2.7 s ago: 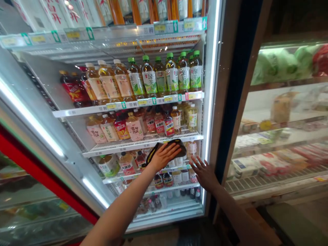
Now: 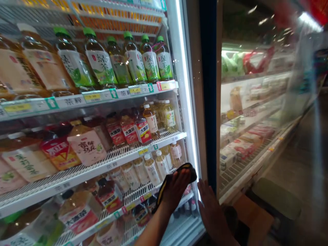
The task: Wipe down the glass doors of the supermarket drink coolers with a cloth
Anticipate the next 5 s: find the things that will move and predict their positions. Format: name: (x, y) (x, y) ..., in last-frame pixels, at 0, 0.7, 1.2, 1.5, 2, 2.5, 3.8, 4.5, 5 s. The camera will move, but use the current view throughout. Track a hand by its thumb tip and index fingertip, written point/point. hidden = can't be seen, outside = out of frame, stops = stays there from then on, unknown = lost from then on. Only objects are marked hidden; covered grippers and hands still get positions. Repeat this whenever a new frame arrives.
dark gray and yellow cleaning cloth: (176, 182) (142, 188) (99, 217) (116, 197) (87, 224) (77, 223) outside outside outside
left hand: (183, 183)/(191, 174) (160, 182)/(154, 175) (123, 203)/(105, 198) (133, 198)/(128, 185) (109, 215)/(99, 202) (103, 215)/(89, 205) outside outside outside
right hand: (202, 200)/(199, 185) (185, 190)/(182, 182) (181, 181)/(176, 176) (181, 183)/(175, 175) (153, 211)/(140, 210) (139, 224)/(132, 231) (142, 233)/(134, 232) (143, 237)/(134, 238) (142, 231)/(133, 241)

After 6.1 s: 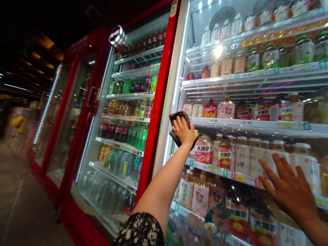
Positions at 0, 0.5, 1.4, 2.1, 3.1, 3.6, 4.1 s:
dark gray and yellow cleaning cloth: (182, 128) (193, 131) (212, 145) (227, 127) (261, 136) (285, 129) (323, 149)
left hand: (191, 125)/(184, 118) (203, 128)/(195, 119) (226, 153)/(226, 138) (245, 130)/(238, 116) (270, 146)/(282, 132) (303, 142)/(306, 122) outside
right hand: (261, 179)/(263, 160) (262, 178)/(263, 160) (280, 174)/(288, 158) (318, 191)/(307, 169) outside outside outside

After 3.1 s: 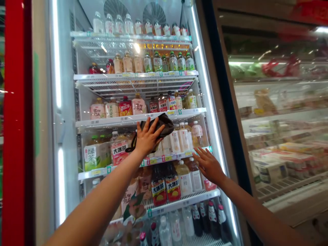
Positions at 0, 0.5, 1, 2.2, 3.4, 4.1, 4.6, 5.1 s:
dark gray and yellow cleaning cloth: (154, 131) (166, 123) (183, 130) (214, 145) (205, 154) (171, 153) (169, 149) (157, 162)
left hand: (161, 137)/(164, 125) (175, 129)/(174, 116) (193, 138)/(195, 125) (221, 154)/(227, 143) (211, 164)/(217, 153) (179, 163)/(182, 149) (175, 158)/(177, 144) (164, 170)/(167, 155)
right hand: (201, 164)/(190, 154) (205, 165)/(194, 153) (217, 173)/(204, 162) (241, 192)/(228, 175) (240, 184)/(236, 168) (218, 180)/(215, 164) (202, 179)/(199, 165) (182, 178)/(177, 164)

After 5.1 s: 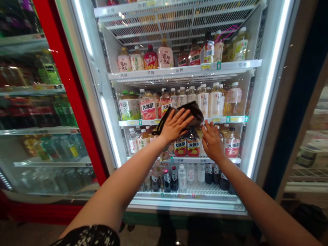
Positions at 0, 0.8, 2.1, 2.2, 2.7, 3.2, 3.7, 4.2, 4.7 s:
dark gray and yellow cleaning cloth: (180, 119) (149, 108) (118, 113) (119, 120) (108, 129) (102, 125) (100, 116) (109, 139) (116, 132)
left hand: (186, 128)/(191, 114) (161, 119)/(158, 104) (133, 118)/(123, 106) (134, 124)/(123, 112) (120, 129)/(106, 120) (113, 124)/(101, 117) (112, 115)/(100, 106) (120, 137)/(112, 129) (129, 132)/(118, 123)
right hand: (203, 138)/(202, 124) (198, 140)/(200, 128) (199, 142)/(202, 129) (200, 142)/(202, 128) (199, 144)/(200, 129) (199, 144)/(201, 129) (203, 144)/(205, 130) (201, 142)/(204, 129) (200, 141)/(202, 129)

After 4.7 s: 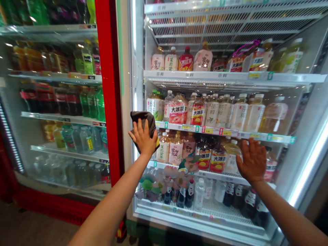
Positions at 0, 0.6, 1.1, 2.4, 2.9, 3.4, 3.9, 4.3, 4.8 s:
dark gray and yellow cleaning cloth: (144, 130) (167, 119) (184, 126) (229, 127) (249, 151) (275, 140) (278, 141) (268, 146) (282, 147)
left hand: (156, 132)/(147, 121) (180, 122)/(171, 109) (193, 137)/(195, 121) (231, 141)/(235, 122) (229, 145)/(235, 128) (229, 150)/(237, 136) (230, 148)/(239, 133) (231, 147)/(241, 133) (232, 146)/(241, 132)
right hand: (236, 155)/(244, 141) (235, 155)/(243, 141) (235, 155)/(243, 141) (270, 156)/(273, 140) (238, 152)/(240, 139) (266, 146)/(263, 131) (258, 142)/(266, 131) (253, 148)/(258, 136) (263, 149)/(271, 136)

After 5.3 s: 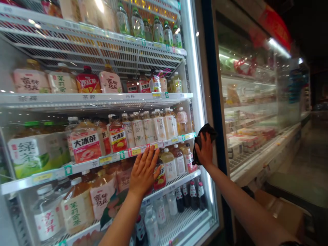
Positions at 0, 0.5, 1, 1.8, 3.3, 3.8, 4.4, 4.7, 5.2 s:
dark gray and yellow cleaning cloth: (204, 141) (210, 139) (211, 140) (199, 187) (178, 196) (164, 201) (158, 196) (133, 210) (133, 214)
left hand: (160, 165)/(159, 151) (160, 165)/(159, 150) (160, 164)/(160, 150) (161, 165)/(160, 150) (160, 172)/(161, 154) (118, 236)/(113, 209) unknown
right hand: (196, 145)/(201, 133) (203, 139)/(209, 130) (203, 138)/(210, 130) (195, 190)/(190, 179) (179, 203)/(167, 198) (167, 208)/(153, 205) (156, 206)/(142, 201) (135, 221)/(119, 216) (130, 229)/(117, 220)

